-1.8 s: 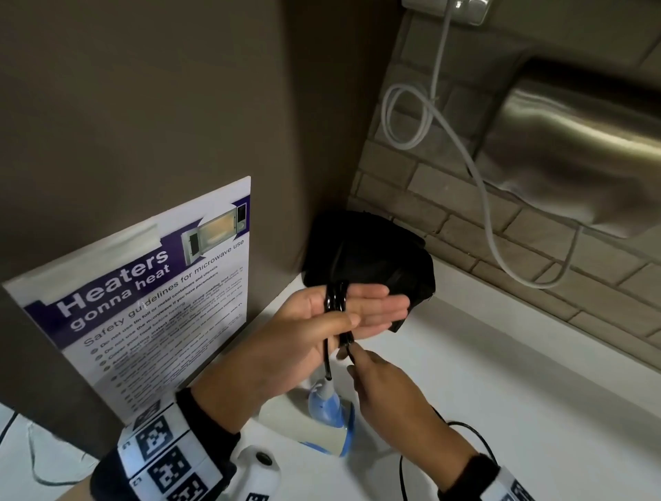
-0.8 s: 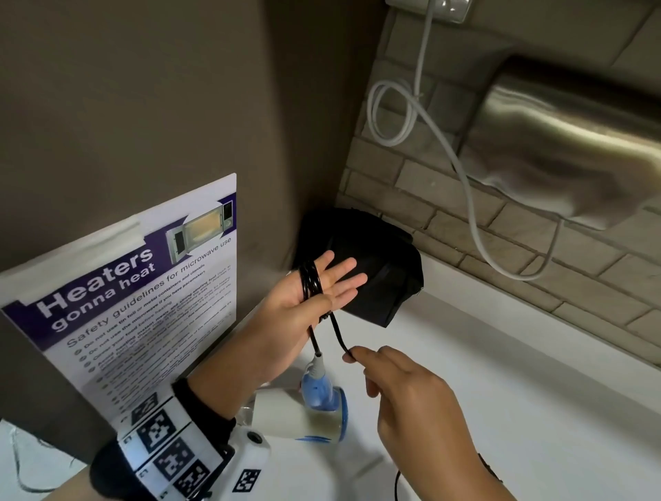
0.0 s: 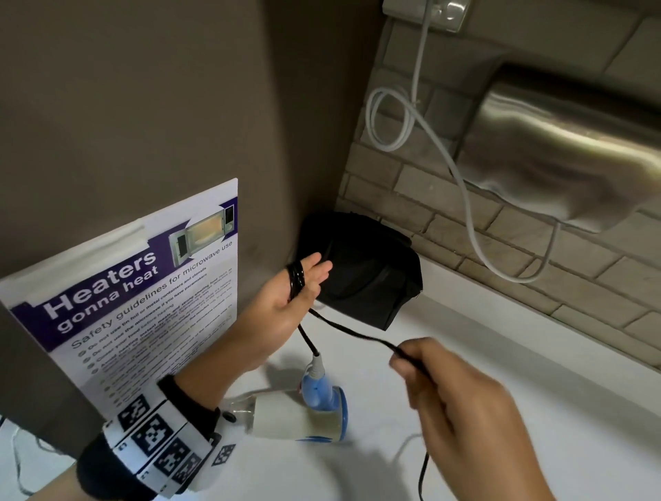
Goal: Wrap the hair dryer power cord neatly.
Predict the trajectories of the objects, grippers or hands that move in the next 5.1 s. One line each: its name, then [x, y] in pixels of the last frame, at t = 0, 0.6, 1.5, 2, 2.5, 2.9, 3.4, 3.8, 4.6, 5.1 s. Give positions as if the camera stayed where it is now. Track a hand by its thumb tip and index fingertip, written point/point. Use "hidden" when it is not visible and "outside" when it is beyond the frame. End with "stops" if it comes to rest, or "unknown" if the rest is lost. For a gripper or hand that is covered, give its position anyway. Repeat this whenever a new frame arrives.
white and blue hair dryer: [306, 410] [302, 398] [307, 413] [293, 440] [291, 442] [286, 449] [286, 447] [288, 442] [294, 433] [290, 450]
black hair dryer power cord: [299, 288] [287, 280] [347, 358] [321, 309] [328, 298] [338, 339] [341, 344] [338, 327] [306, 283] [334, 343]
left hand: [320, 281]/[322, 253] [303, 271]/[305, 242] [362, 308]/[410, 336] [343, 304]/[367, 279] [347, 294]/[355, 272] [347, 294]/[390, 337] [374, 338]/[399, 359] [359, 313]/[391, 324] [320, 275]/[336, 260] [350, 295]/[384, 331]
right hand: [396, 366]/[390, 368] [349, 409]/[318, 429] [394, 221]/[379, 234] [341, 350]/[339, 360] [357, 369]/[340, 395] [382, 302]/[373, 309] [362, 285]/[362, 301] [355, 311]/[354, 327] [360, 370]/[343, 369] [401, 285]/[382, 291]

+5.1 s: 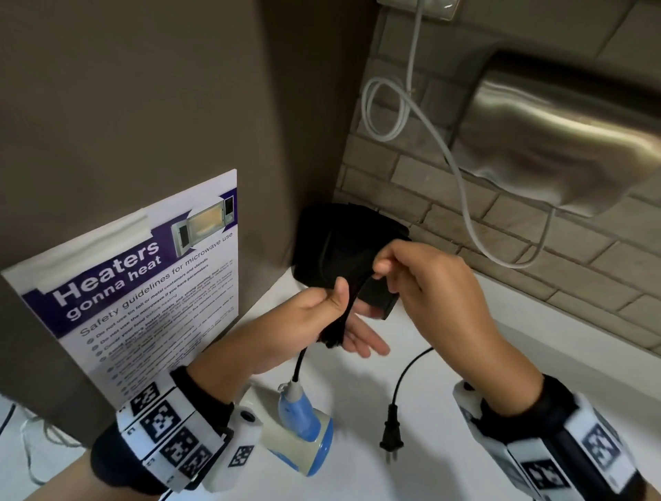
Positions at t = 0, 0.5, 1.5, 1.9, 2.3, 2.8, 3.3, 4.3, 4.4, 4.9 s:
black hair dryer power cord: [335, 327] [319, 315] [320, 287] [336, 331] [335, 311] [337, 316] [345, 321] [358, 318] [354, 327] [360, 332]
left hand: [349, 280]/[383, 315] [344, 284]/[373, 300] [334, 275]/[346, 259] [356, 288]/[375, 334] [364, 295]/[361, 342] [355, 310]/[333, 347] [372, 302]/[355, 334] [342, 303]/[349, 329] [342, 303]/[345, 335] [343, 317]/[352, 340]
right hand: [399, 270]/[380, 276] [356, 299]/[342, 310] [340, 361]/[328, 356] [360, 303]/[362, 311] [353, 281]/[338, 287] [342, 318]/[354, 326] [348, 324]/[342, 340] [380, 301]/[376, 318] [374, 306]/[369, 327] [375, 308]/[376, 325]

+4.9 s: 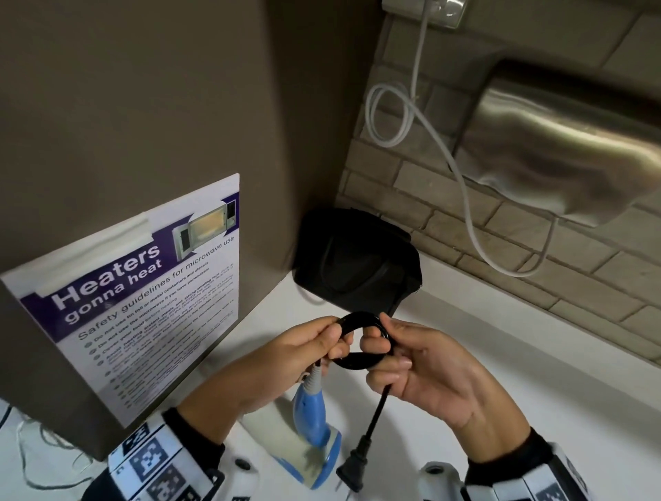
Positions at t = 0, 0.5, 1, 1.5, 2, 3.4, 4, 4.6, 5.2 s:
white and blue hair dryer: [303, 436] [303, 436] [304, 427] [302, 418] [303, 422] [324, 433] [324, 437] [306, 417] [309, 430]
black hair dryer power cord: [360, 340] [352, 343] [353, 338] [345, 326] [354, 326] [367, 317] [360, 317] [339, 315] [356, 328]
left hand: [344, 324]/[352, 348] [332, 325]/[332, 353] [326, 320]/[344, 337] [325, 308]/[339, 337] [336, 308]/[349, 332] [356, 319]/[349, 335] [352, 317]/[342, 329] [323, 296]/[340, 314] [341, 308]/[357, 319]
right hand: [376, 316]/[378, 333] [385, 335]/[370, 353] [404, 327]/[390, 341] [380, 297]/[359, 297] [367, 326]/[357, 317] [355, 332]/[377, 291] [362, 354]/[366, 337] [415, 427]/[410, 413] [345, 392]/[363, 353]

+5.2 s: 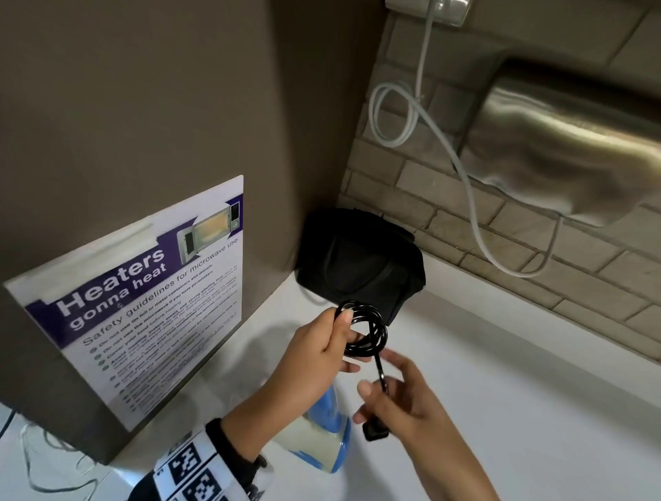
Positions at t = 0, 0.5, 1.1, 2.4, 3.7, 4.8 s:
white and blue hair dryer: [316, 434] [318, 428] [322, 431] [324, 430] [326, 432] [333, 441]
black hair dryer power cord: [362, 331] [358, 330] [361, 334] [363, 338] [367, 338] [375, 340]
left hand: [346, 310]/[362, 321] [341, 306]/[356, 325] [362, 320]/[374, 325] [357, 319]/[370, 336] [355, 315]/[373, 335] [361, 321]/[368, 341]
right hand: [352, 396]/[369, 356] [374, 366]/[377, 322] [373, 334]/[362, 351] [433, 322]/[418, 316] [383, 344]/[367, 331] [367, 344]/[365, 354]

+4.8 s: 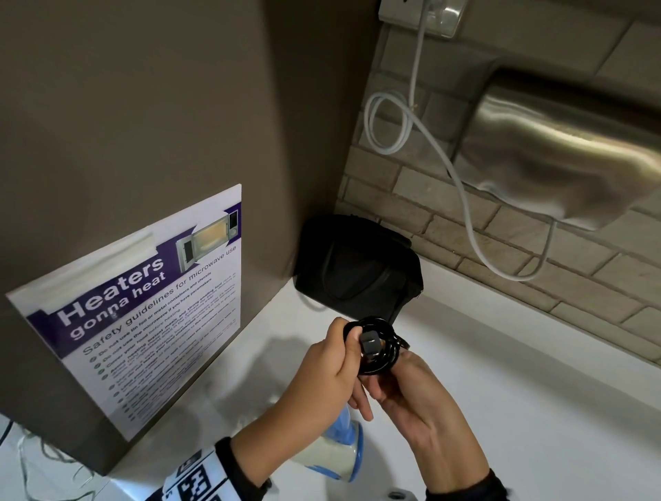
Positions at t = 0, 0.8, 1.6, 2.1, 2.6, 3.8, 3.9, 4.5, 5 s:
left hand: [359, 327]/[366, 347] [359, 329]/[369, 328] [361, 324]/[371, 336] [362, 322]/[370, 332] [393, 328]/[383, 331] [374, 323]/[366, 328] [372, 321]/[361, 323] [376, 323]/[372, 322] [378, 325]/[381, 328]
right hand: [366, 349]/[363, 359] [385, 333]/[373, 340] [364, 371]/[384, 316] [384, 446]/[361, 411] [367, 369]/[364, 383] [369, 360]/[365, 345] [366, 365]/[358, 344] [379, 382]/[368, 386] [388, 381]/[382, 394]

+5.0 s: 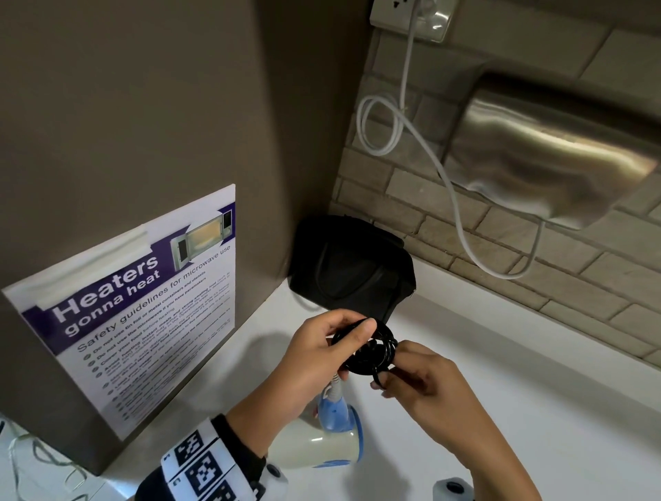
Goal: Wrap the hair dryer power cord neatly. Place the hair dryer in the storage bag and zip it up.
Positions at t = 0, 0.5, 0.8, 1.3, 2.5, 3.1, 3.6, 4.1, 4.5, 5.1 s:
white and blue hair dryer: [323, 434] [324, 435] [325, 437] [326, 436] [326, 422] [341, 461] [354, 487] [359, 496] [353, 490] [353, 490]
black hair dryer power cord: [366, 347] [359, 336] [355, 334] [356, 340] [385, 340] [407, 358] [403, 392] [403, 400] [400, 394] [401, 402]
left hand: [370, 322]/[373, 324] [346, 297]/[371, 315] [342, 323]/[352, 305] [366, 322]/[361, 315] [344, 377]/[339, 350] [371, 407]/[362, 396] [377, 432]/[370, 422] [383, 444]/[372, 434] [364, 415]/[357, 402] [280, 394]/[277, 380]
right hand: [380, 377]/[374, 389] [365, 358]/[370, 335] [360, 353]/[372, 299] [378, 332]/[369, 325] [395, 346]/[381, 336] [422, 358]/[415, 354] [413, 397]/[413, 391] [418, 416]/[416, 427] [402, 407]/[398, 402] [366, 275]/[382, 248]

